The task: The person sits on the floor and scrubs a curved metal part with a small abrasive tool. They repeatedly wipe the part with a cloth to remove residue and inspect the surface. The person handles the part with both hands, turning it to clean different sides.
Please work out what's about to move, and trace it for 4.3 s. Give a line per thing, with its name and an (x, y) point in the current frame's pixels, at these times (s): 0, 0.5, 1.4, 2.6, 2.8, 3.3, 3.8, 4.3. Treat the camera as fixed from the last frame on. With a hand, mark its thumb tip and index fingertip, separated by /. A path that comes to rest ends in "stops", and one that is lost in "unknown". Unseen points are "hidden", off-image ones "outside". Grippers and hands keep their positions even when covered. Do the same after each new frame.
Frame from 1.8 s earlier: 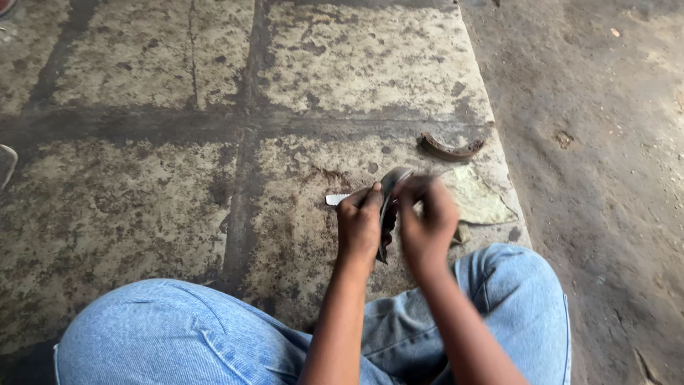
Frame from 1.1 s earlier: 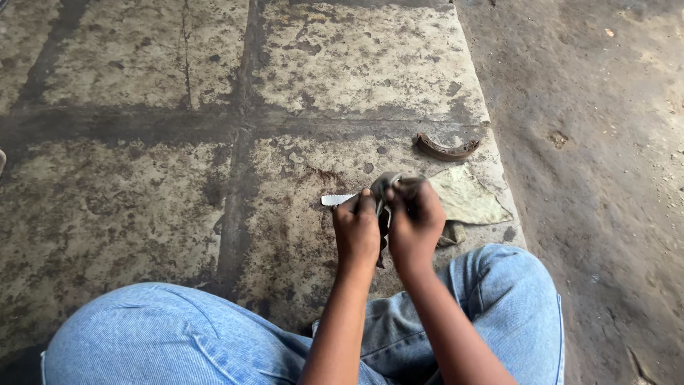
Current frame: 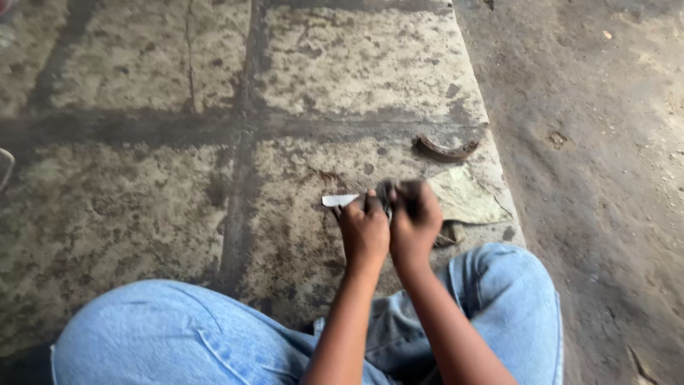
small dark piece of sandpaper: (394, 187) (465, 179) (419, 169) (403, 184) (387, 193) (406, 193) (398, 175) (399, 173)
left hand: (373, 193)/(386, 213) (362, 183)/(383, 192) (356, 183)/(379, 191) (361, 188)/(380, 206) (363, 180)/(383, 198) (363, 187)/(381, 204) (361, 186)/(379, 205) (361, 189)/(377, 207)
right hand: (398, 196)/(405, 199) (463, 181)/(464, 186) (419, 177)/(427, 182) (397, 189)/(408, 200) (401, 195)/(411, 204) (400, 188)/(415, 201) (398, 184)/(412, 197) (400, 184)/(410, 196)

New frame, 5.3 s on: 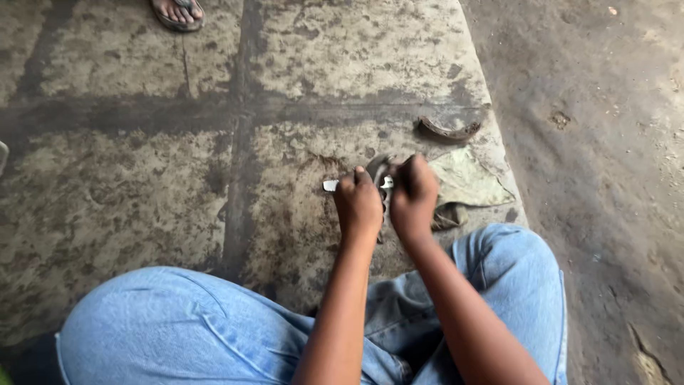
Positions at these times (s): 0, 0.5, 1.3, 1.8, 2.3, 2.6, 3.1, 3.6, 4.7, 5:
curved metal brake shoe: (381, 178) (379, 173) (374, 188) (368, 182) (371, 179) (373, 180) (375, 176) (376, 180) (369, 174) (365, 163)
small dark piece of sandpaper: (394, 168) (394, 170) (379, 178) (384, 176) (378, 166) (387, 173) (388, 159) (385, 164) (430, 157) (418, 157)
left hand: (358, 168)/(369, 188) (359, 168)/(371, 186) (351, 172)/(364, 186) (350, 174)/(362, 188) (351, 179)/(361, 190) (357, 172)/(365, 186) (355, 168)/(367, 187) (357, 168)/(366, 185) (352, 158)/(386, 171) (345, 155)/(375, 154)
right hand: (393, 177)/(406, 186) (396, 177)/(406, 185) (382, 174)/(394, 184) (380, 172)/(390, 181) (379, 174)/(392, 184) (385, 169)/(397, 177) (388, 169)/(402, 180) (386, 171)/(402, 184) (435, 160)/(434, 171) (424, 162)/(417, 169)

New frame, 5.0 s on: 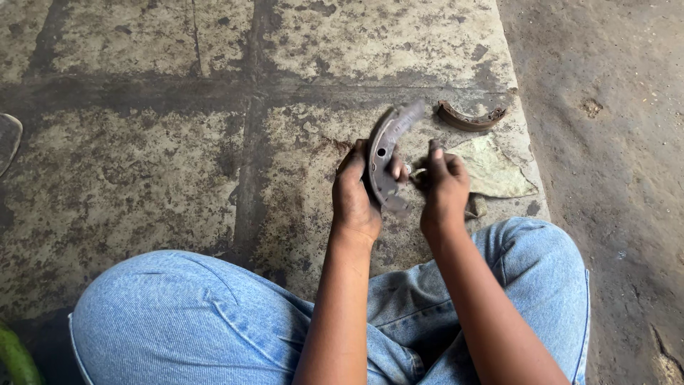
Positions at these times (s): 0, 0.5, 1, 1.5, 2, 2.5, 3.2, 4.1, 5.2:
curved metal brake shoe: (379, 152) (387, 160) (417, 185) (426, 185) (404, 162) (395, 152) (382, 157) (376, 158) (384, 158)
small dark piece of sandpaper: (434, 145) (449, 150) (503, 121) (514, 122) (482, 126) (423, 141) (394, 161) (413, 141) (419, 136)
left hand: (359, 143)/(391, 142) (362, 146)/(386, 131) (380, 145)/(408, 136) (419, 170)/(426, 148) (399, 163)/(401, 155) (399, 156)/(397, 159) (376, 155)/(376, 166) (370, 157)/(372, 164) (376, 161)/(380, 174)
right hand: (440, 151)/(432, 158) (453, 155)/(443, 159) (501, 126)/(498, 133) (514, 127)/(507, 132) (477, 132)/(475, 133) (422, 145)/(432, 158) (407, 159)/(416, 173) (412, 147)/(426, 164) (421, 146)/(431, 164)

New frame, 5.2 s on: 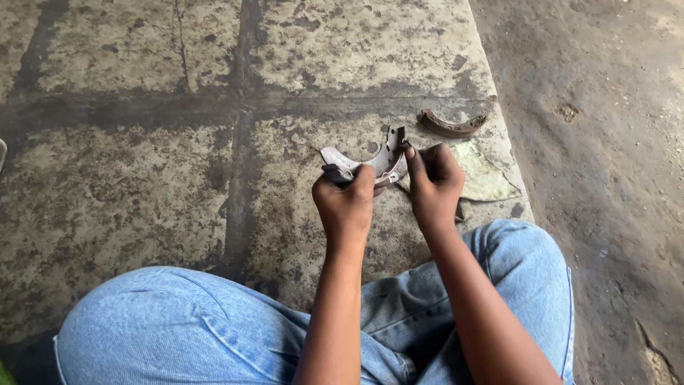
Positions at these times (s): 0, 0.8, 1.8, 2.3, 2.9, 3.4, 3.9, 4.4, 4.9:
curved metal brake shoe: (372, 167) (369, 167) (365, 159) (361, 165) (354, 159) (358, 166) (357, 164) (368, 160) (362, 155)
small dark piece of sandpaper: (406, 145) (405, 142) (377, 165) (377, 163) (368, 159) (382, 168) (387, 153) (392, 158) (391, 148)
left hand: (364, 170)/(368, 183) (365, 170)/(369, 179) (363, 169)/(365, 181) (361, 170)/(362, 181) (356, 165)/(356, 173) (363, 166)/(356, 181) (355, 162)/(354, 174) (362, 156)/(359, 168) (366, 154)/(364, 169)
right hand: (409, 154)/(418, 172) (407, 158)/(415, 174) (386, 169)/(398, 186) (384, 165)/(397, 183) (374, 169)/(382, 182) (381, 168)/(389, 181) (384, 154)/(392, 166) (392, 160)/(402, 172) (392, 152)/(404, 168)

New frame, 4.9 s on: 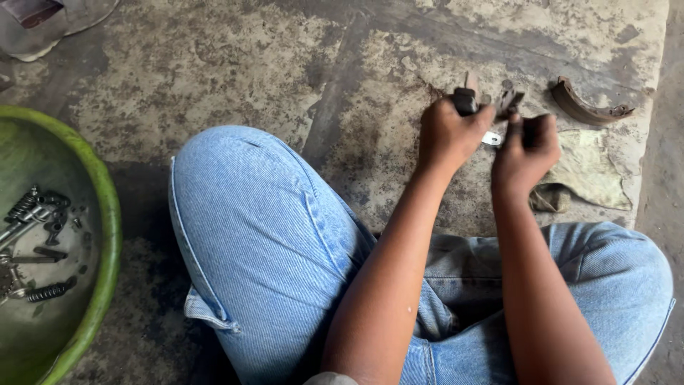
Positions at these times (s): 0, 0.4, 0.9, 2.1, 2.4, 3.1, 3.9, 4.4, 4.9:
curved metal brake shoe: (483, 107) (495, 111) (492, 110) (492, 112) (493, 113) (415, 117) (407, 115) (446, 130) (449, 130)
small dark piece of sandpaper: (514, 110) (530, 103) (517, 115) (534, 107) (557, 126) (577, 131) (573, 132) (524, 116) (515, 106)
left hand: (489, 107)/(477, 122) (492, 109)/(480, 123) (483, 111)/(476, 122) (482, 113)/(477, 127) (480, 106)/(478, 107) (421, 130)/(411, 126) (409, 128)/(400, 122) (455, 114)/(448, 109) (474, 126)/(463, 112)
right hand: (513, 115)/(520, 136) (532, 106)/(534, 123) (514, 116)/(514, 132) (523, 116)/(528, 142) (556, 123)/(551, 142) (585, 135)/(575, 154) (580, 132)/(568, 152) (531, 122)/(517, 126) (519, 114)/(501, 115)

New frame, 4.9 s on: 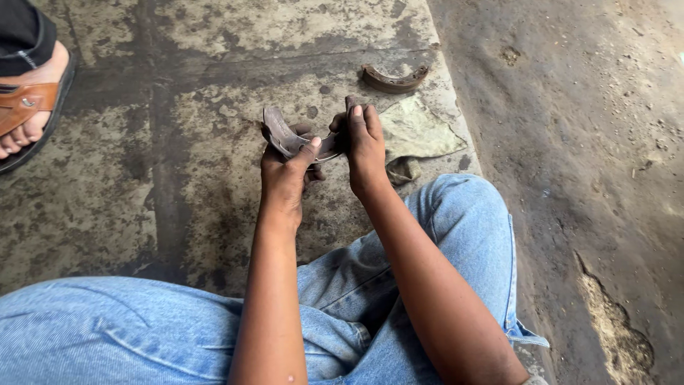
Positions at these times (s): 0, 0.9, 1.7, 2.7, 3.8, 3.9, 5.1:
curved metal brake shoe: (302, 149) (300, 142) (277, 136) (278, 139) (279, 140) (283, 143) (313, 144)
small dark piece of sandpaper: (352, 103) (349, 91) (328, 128) (302, 147) (319, 140) (328, 119) (368, 111)
left hand: (317, 139)/(306, 128) (320, 133)/(315, 131) (287, 118)/(290, 127) (282, 117)/(284, 122) (280, 121)/(287, 128) (283, 124)/(290, 134) (314, 125)/(313, 134)
right hand: (357, 108)/(345, 115) (355, 98)/(342, 99) (330, 128)/(339, 127) (307, 154)/(325, 164) (320, 140)/(334, 153) (331, 127)/(346, 144) (370, 117)/(362, 122)

